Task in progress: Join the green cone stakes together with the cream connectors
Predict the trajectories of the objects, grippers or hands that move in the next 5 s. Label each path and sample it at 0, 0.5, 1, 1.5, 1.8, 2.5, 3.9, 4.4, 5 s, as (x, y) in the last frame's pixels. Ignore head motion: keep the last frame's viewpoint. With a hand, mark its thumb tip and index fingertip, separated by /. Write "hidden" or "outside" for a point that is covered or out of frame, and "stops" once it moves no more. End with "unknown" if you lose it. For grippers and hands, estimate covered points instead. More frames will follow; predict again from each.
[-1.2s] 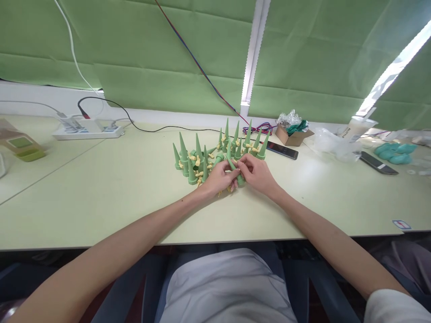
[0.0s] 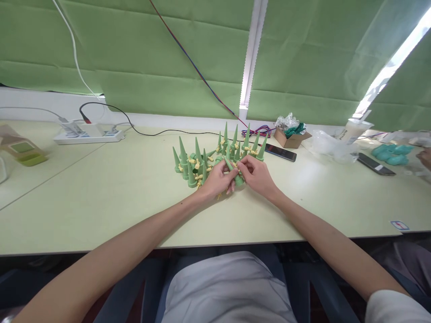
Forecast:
left hand: (242, 168)/(234, 170) (242, 167)/(234, 170) (242, 167)/(233, 170) (243, 169)/(235, 171) (243, 172)/(237, 173) (244, 174)/(237, 174) stops

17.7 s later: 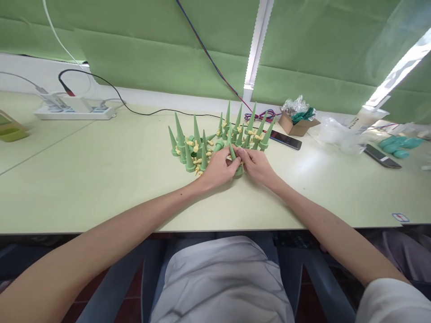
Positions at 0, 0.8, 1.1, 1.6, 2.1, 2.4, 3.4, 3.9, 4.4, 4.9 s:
right hand: (238, 147)/(246, 164) (238, 147)/(247, 164) (239, 146)/(248, 164) (239, 146)/(248, 163) (238, 148)/(249, 165) (238, 147)/(249, 165) (241, 150)/(248, 166) (242, 158)/(248, 169) (242, 156)/(248, 169) (239, 147)/(249, 164)

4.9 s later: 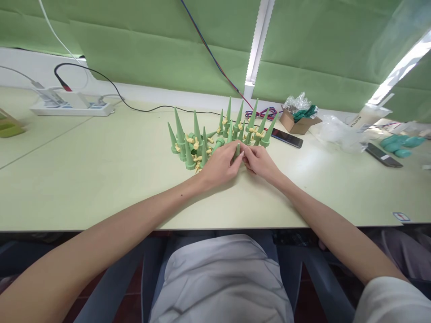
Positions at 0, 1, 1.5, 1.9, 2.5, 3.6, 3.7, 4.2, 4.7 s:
green cone stake with cream connector: (237, 154) (244, 147) (244, 150) (245, 154) (246, 158) (246, 159) (246, 159) (246, 160) (240, 166)
left hand: (242, 155)/(245, 157) (240, 153)/(242, 148) (243, 142)/(235, 162) (244, 146)/(235, 163) (244, 151)/(236, 165) (245, 151)/(236, 165) (245, 151)/(236, 165) (245, 152)/(235, 165) (244, 158)/(233, 166)
right hand: (240, 145)/(249, 162) (247, 133)/(256, 153) (248, 132)/(255, 154) (248, 135)/(254, 156) (246, 138)/(252, 158) (246, 138)/(253, 157) (247, 138)/(253, 157) (245, 139)/(253, 157) (238, 147)/(250, 162)

